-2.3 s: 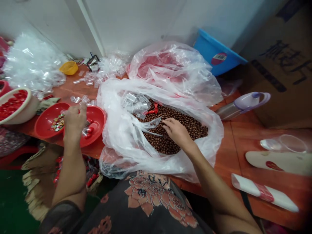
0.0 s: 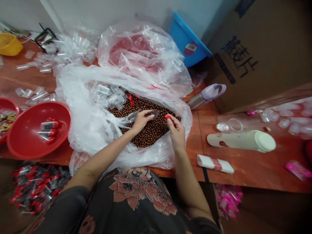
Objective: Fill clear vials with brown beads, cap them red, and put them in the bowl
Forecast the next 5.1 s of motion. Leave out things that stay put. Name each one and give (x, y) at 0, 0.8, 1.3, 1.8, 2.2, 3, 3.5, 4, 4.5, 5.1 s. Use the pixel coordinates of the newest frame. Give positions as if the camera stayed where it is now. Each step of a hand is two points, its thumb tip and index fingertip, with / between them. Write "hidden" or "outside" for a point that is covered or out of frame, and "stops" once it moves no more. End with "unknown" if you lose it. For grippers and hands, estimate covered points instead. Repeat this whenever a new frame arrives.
clear plastic vial: (154, 114) (141, 127) (134, 137) (135, 136) (123, 138) hidden hidden hidden hidden hidden
red plastic cap: (168, 117) (146, 121) (138, 129) (135, 129) (123, 131) hidden hidden hidden hidden hidden
clear plastic vial: hidden hidden hidden hidden hidden (122, 99) (137, 123) (151, 117) (154, 113) (143, 123)
red plastic cap: hidden hidden (127, 103) (127, 103) (127, 103) (129, 99) (157, 108) (173, 123) (167, 119) (147, 118)
left hand: (154, 116)/(154, 112) (144, 129)/(146, 122) (135, 123)/(143, 122) (133, 120)/(141, 119) (116, 121)/(125, 117) (120, 107)/(123, 108) (140, 124)/(139, 123) (156, 116)/(151, 118) (156, 116)/(152, 113) (146, 127)/(148, 119)
right hand: (168, 119)/(167, 114) (143, 133)/(144, 117) (149, 125)/(148, 120) (130, 141)/(133, 123) (120, 143)/(121, 123) (128, 103)/(128, 98) (157, 109)/(155, 107) (174, 125)/(172, 121) (168, 121)/(168, 115) (150, 122)/(145, 113)

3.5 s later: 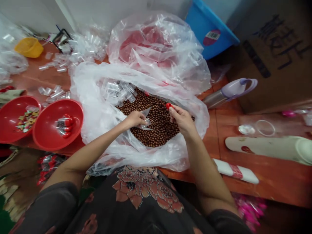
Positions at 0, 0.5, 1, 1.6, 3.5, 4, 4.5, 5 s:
clear plastic vial: (147, 122) (161, 115) (165, 112) (153, 122) hidden hidden hidden hidden
red plastic cap: (169, 106) (187, 123) (179, 118) (158, 117) hidden hidden hidden hidden
red plastic cap: hidden hidden hidden hidden hidden (143, 91) (158, 102) (180, 127)
left hand: (149, 123)/(148, 122) (166, 114)/(161, 117) (167, 115)/(162, 111) (156, 127)/(158, 117) (33, 104)/(45, 107) (136, 97)/(135, 96) (132, 99)/(128, 93) (158, 119)/(155, 120)
right hand: (169, 107)/(166, 105) (187, 125)/(185, 120) (180, 120)/(181, 114) (160, 122)/(156, 112) (140, 118)/(137, 109) (142, 95)/(142, 92) (155, 107)/(154, 104) (172, 125)/(176, 123)

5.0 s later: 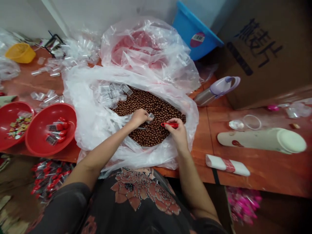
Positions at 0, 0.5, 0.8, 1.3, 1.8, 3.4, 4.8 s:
clear plastic vial: (150, 117) (157, 110) (158, 110) (155, 113) (147, 120) (129, 131) hidden
red plastic cap: (173, 125) (165, 124) (170, 117) (163, 107) (150, 114) (129, 122) hidden
left hand: (152, 119)/(150, 120) (160, 111)/(157, 112) (160, 111)/(158, 109) (155, 118)/(156, 111) (147, 124)/(148, 116) (124, 113)/(132, 111) unknown
right hand: (165, 124)/(169, 121) (166, 127)/(163, 121) (170, 120)/(170, 113) (165, 110)/(163, 104) (147, 126)/(148, 111) (126, 139)/(124, 116) unknown

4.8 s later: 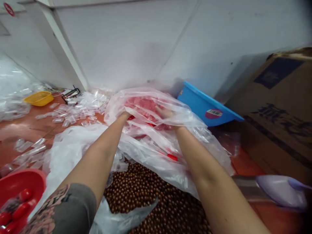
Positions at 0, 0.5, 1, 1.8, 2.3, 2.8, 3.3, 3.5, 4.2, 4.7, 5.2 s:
bunch of red plastic caps: hidden hidden (158, 156) outside outside stops

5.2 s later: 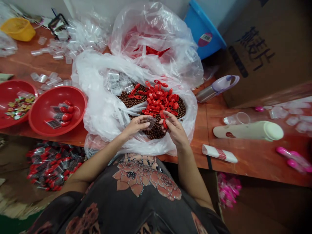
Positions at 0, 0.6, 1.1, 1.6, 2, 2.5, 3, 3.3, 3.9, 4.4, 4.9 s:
clear plastic vial: (151, 122) (148, 122) (149, 123) (150, 123) (149, 124) (146, 128) (147, 129) (143, 128) hidden hidden hidden
red plastic cap: (163, 117) (156, 119) (154, 120) (156, 120) (154, 121) (152, 121) (149, 121) (144, 121) hidden hidden hidden
left hand: (151, 124)/(152, 118) (150, 125)/(153, 118) (150, 124)/(153, 118) (152, 125)/(156, 119) (151, 126)/(155, 120) (150, 119)/(154, 120) (148, 113)/(153, 121) (144, 114)/(149, 118) (57, 74)/(61, 77) (133, 91)/(134, 93) (60, 92)/(63, 88)
right hand: (165, 119)/(162, 112) (158, 126)/(154, 117) (157, 124)/(151, 115) (157, 124)/(152, 115) (156, 127)/(151, 116) (157, 121)/(160, 115) (142, 132)/(147, 115) (139, 132)/(143, 114) (144, 110)/(140, 105) (135, 103)/(134, 99) (134, 104)/(134, 101)

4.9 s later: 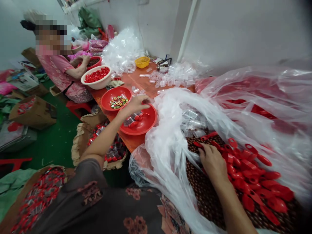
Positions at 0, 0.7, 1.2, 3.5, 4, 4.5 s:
clear vial of beads with red cap: hidden (139, 118) (179, 147) hidden hidden hidden
clear plastic vial: hidden hidden hidden (202, 150) (215, 189) (236, 203)
red plastic cap: hidden hidden hidden (278, 180) (238, 227) outside
left hand: (151, 107)/(154, 105) (144, 117)/(147, 114) (181, 152)/(183, 149) (201, 155)/(201, 150) (212, 194)/(210, 186) (233, 210)/(232, 201)
right hand: (200, 148)/(200, 144) (199, 152)/(200, 143) (168, 161)/(185, 136) (265, 173)/(274, 170) (238, 228)/(234, 215) outside/(284, 232)

